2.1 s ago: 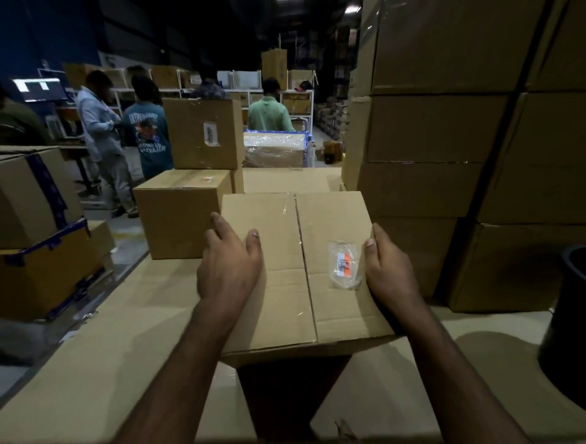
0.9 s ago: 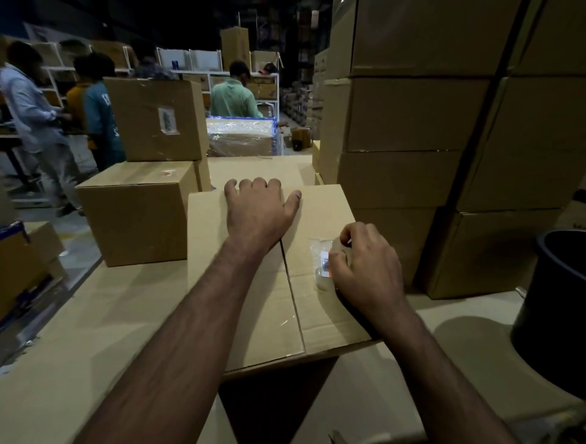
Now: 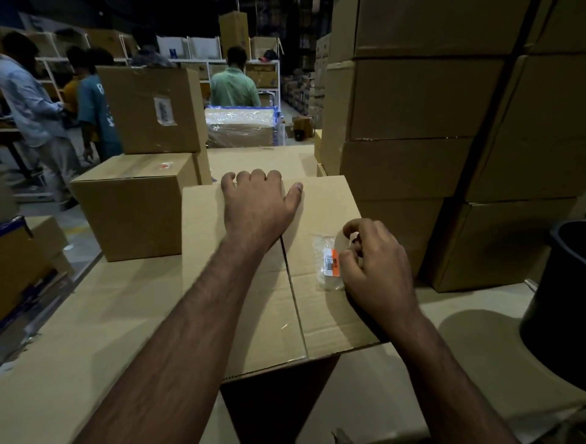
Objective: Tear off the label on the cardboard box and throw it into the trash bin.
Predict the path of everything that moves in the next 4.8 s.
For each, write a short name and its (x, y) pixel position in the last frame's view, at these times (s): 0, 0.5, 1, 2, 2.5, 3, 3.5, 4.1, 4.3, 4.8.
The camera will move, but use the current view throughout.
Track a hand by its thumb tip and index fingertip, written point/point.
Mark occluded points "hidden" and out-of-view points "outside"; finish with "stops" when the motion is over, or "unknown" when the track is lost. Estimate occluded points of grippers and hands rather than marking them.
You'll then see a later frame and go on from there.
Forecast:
orange and white taped label: (331, 263) (332, 263) (329, 264) (327, 263) (326, 262) (320, 262) (326, 258) (322, 274) (325, 283) (355, 281)
right hand: (345, 247)/(342, 232) (345, 238)/(344, 239) (337, 256)/(333, 255) (338, 255)/(332, 248) (336, 259)/(331, 256) (331, 263)/(330, 259) (332, 253)/(334, 226) (340, 273)/(325, 267) (341, 279)/(328, 277) (361, 271)/(351, 280)

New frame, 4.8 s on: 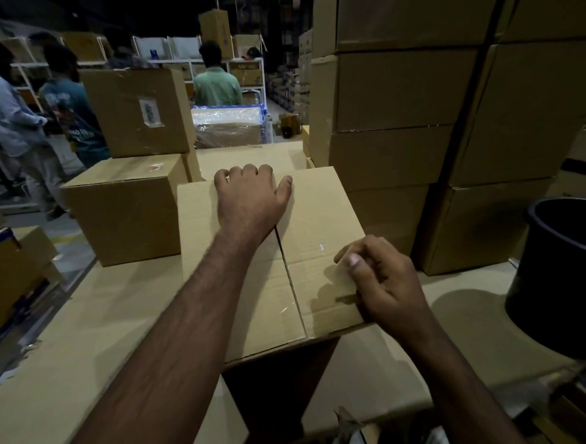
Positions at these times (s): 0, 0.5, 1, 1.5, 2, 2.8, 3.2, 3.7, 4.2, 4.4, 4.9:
brown cardboard box: (277, 284) (279, 280) (280, 275) (278, 272) (279, 269) (280, 271) (282, 273) (281, 271) (283, 265) (279, 266) (271, 272)
orange and white taped label: (348, 263) (334, 253) (322, 245) (311, 237) (311, 221) (314, 222) (317, 218) (317, 236) (328, 209) (318, 212) (303, 203)
left hand: (284, 177)/(263, 175) (290, 179)/(262, 174) (285, 177)/(261, 174) (282, 177)/(259, 178) (282, 176)/(259, 177) (283, 176)/(259, 176) (284, 176)/(260, 177) (283, 177)/(260, 177) (288, 207)/(273, 192) (288, 212)/(275, 198) (281, 210)/(271, 208)
right hand: (353, 253)/(344, 263) (319, 263)/(311, 244) (313, 249)/(306, 236) (310, 231)/(311, 243) (307, 219)/(308, 232) (311, 216)/(311, 231) (317, 211)/(317, 225) (317, 230)/(316, 244) (332, 208)/(325, 210) (321, 208)/(316, 211) (303, 199)/(307, 193)

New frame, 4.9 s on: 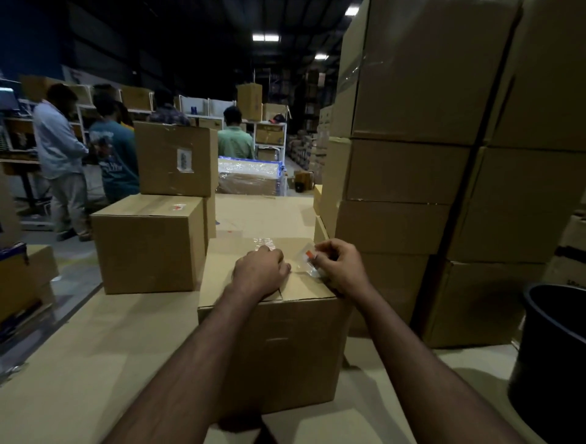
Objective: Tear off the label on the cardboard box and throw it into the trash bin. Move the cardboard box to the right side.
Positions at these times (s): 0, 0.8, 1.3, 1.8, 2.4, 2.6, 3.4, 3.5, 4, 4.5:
brown cardboard box: (273, 320) (344, 285) (344, 285) (344, 285) (272, 320) (274, 330) (397, 356) (401, 353) (401, 333) (463, 354)
orange and white taped label: (309, 258) outside hidden hidden hidden hidden hidden hidden hidden hidden
left hand: (288, 262)/(279, 258) (527, 271)/(521, 278) (576, 300)/(573, 304) (423, 248)/(419, 252) (235, 279)/(220, 272) (232, 289)/(217, 277) (372, 339)/(350, 310) (389, 346)/(362, 311) (412, 346)/(368, 308) (257, 305)/(260, 301)
right hand: (310, 255)/(314, 250) outside outside (436, 264)/(431, 260) (333, 286)/(345, 279) (338, 297)/(350, 290) (526, 358)/(539, 353) (545, 365)/(579, 357) (507, 404)/(532, 341) (340, 345)/(350, 301)

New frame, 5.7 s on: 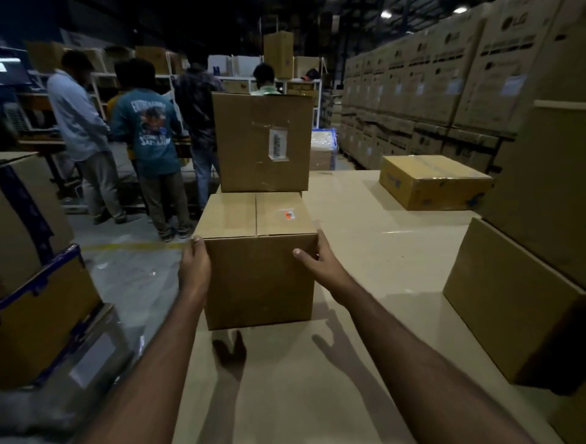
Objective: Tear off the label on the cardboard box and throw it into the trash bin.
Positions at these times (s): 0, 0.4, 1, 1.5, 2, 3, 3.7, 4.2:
brown cardboard box: (258, 261) (285, 286) (513, 404) outside outside outside outside outside
orange and white taped label: (289, 214) (289, 214) (289, 214) (289, 214) (289, 214) (289, 214) (289, 214) (528, 379)
left hand: (195, 237)/(192, 240) (224, 252)/(219, 247) (466, 399)/(471, 375) outside (535, 374)/(446, 340) outside/(522, 412) outside outside
right hand: (295, 249)/(311, 227) (338, 277)/(356, 243) outside outside outside outside outside outside

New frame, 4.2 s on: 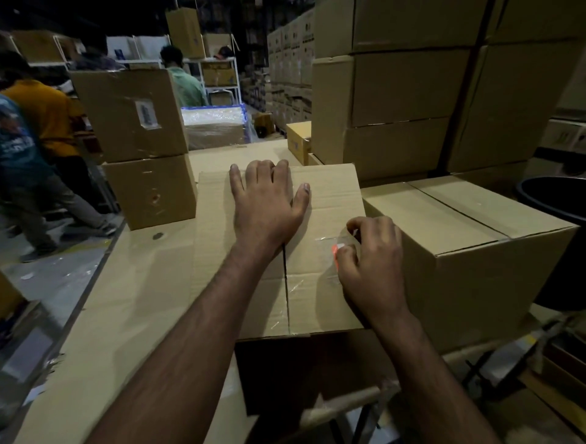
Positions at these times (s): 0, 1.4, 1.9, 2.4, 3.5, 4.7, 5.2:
orange and white taped label: (340, 254) (342, 263) (341, 264) (340, 261) (328, 270) (342, 298) (341, 293)
right hand: (343, 245)/(348, 228) (343, 248)/(352, 228) (342, 256)/(341, 252) (341, 255)/(350, 235) (339, 269)/(335, 264) (343, 286)/(339, 280) (345, 289)/(333, 263)

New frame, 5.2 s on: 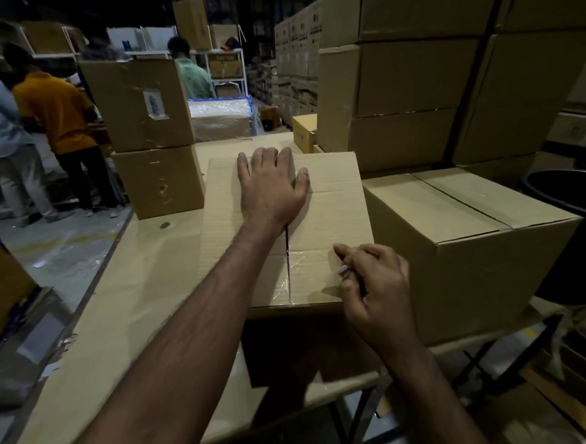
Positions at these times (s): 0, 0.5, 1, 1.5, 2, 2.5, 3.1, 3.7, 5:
brown cardboard box: (289, 258) (289, 258) (289, 257) (289, 256) (289, 255) (288, 254) (288, 253) (289, 260) (276, 242)
orange and white taped label: (342, 268) (328, 264) (328, 278) (339, 258) (332, 259) (311, 273) (321, 264) (349, 249) (355, 165)
left hand: (302, 168)/(284, 150) (303, 170)/(284, 150) (303, 169)/(285, 151) (302, 169)/(285, 151) (302, 170)/(284, 152) (302, 169)/(285, 152) (303, 170)/(286, 152) (304, 225)/(299, 193) (310, 184)/(310, 188)
right hand: (347, 273)/(336, 249) (330, 265)/(330, 235) (330, 280)/(329, 249) (341, 264)/(338, 241) (337, 260)/(331, 238) (318, 273)/(311, 256) (328, 265)/(318, 249) (356, 249)/(343, 232) (365, 171)/(359, 160)

